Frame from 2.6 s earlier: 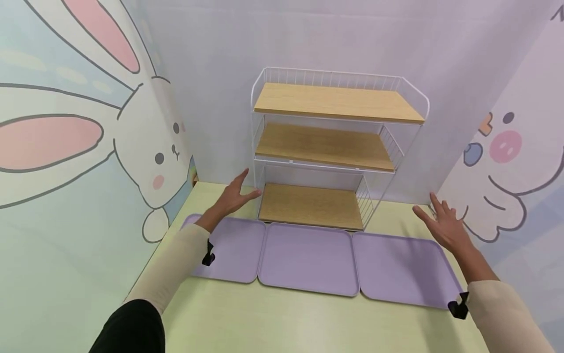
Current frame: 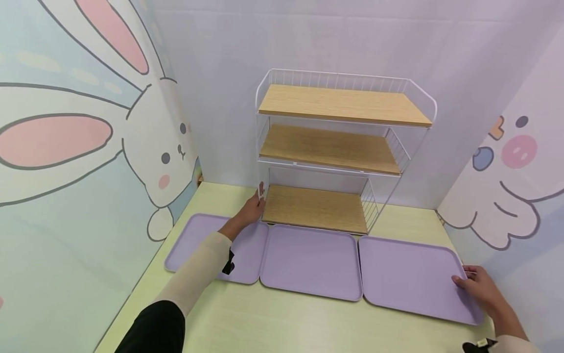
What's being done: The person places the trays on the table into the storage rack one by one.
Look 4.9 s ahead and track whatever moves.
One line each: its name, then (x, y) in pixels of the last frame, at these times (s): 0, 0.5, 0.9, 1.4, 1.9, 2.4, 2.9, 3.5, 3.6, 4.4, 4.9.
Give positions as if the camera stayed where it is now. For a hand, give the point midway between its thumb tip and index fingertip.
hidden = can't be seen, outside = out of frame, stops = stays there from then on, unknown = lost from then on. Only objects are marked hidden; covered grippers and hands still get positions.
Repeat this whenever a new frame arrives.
purple plastic tray: (418, 279) (422, 281) (426, 281) (407, 275) (380, 263) (354, 256) (333, 247) (319, 232) (318, 228) (314, 210) (312, 207)
right hand: (467, 278) (466, 270) (468, 270) (446, 266) (422, 253) (397, 244) (375, 236) (360, 221) (359, 219) (350, 207) (348, 205)

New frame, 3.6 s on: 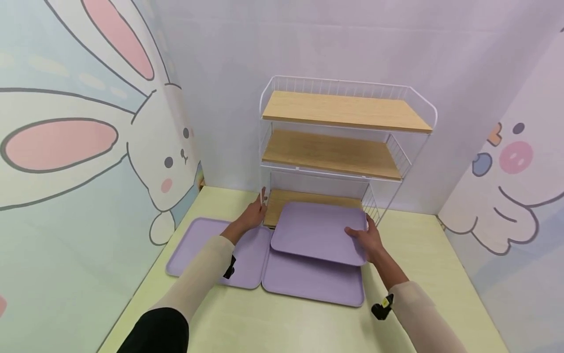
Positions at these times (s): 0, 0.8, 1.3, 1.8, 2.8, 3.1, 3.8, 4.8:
purple plastic tray: (320, 232) (315, 213) (314, 210) (315, 210) stops
purple plastic tray: (312, 276) (312, 276) (312, 276) (312, 276) (312, 276) (312, 276) (324, 268) (334, 274)
right hand: (360, 223) (351, 211) (350, 209) (350, 210) (363, 236) (363, 251) (365, 260) (367, 269)

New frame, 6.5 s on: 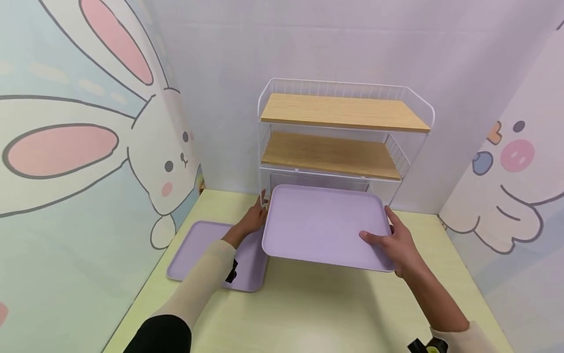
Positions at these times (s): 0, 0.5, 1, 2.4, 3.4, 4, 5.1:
purple plastic tray: (327, 227) (324, 213) (327, 190) (325, 151) stops
right hand: (379, 220) (377, 206) (379, 183) (371, 149) (381, 155) (345, 220) (265, 268)

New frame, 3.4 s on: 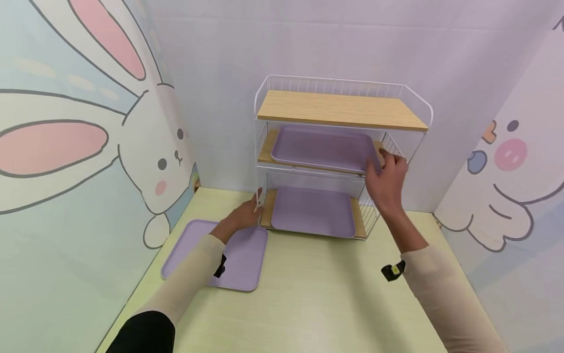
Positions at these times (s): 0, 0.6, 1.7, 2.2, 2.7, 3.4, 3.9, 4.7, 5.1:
purple plastic tray: (220, 255) (220, 255) (224, 256) (243, 260) (284, 267) (295, 267) (299, 268) (304, 273) (306, 272)
right hand: (379, 153) (342, 219) (261, 268) (287, 272) (331, 280) (344, 262) (348, 260) (352, 264) (345, 269)

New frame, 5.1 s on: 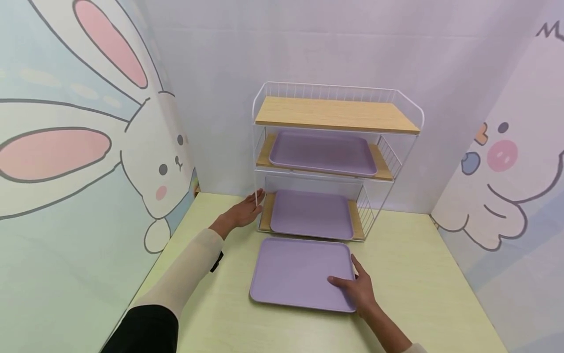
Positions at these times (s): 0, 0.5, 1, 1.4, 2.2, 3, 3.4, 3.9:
purple plastic tray: (305, 274) (311, 259) (319, 235) (322, 219) (329, 170) (336, 122) (331, 115) (328, 110)
right hand: (343, 270) (353, 257) (367, 231) (373, 213) (387, 159) (389, 114) (382, 110) (381, 116)

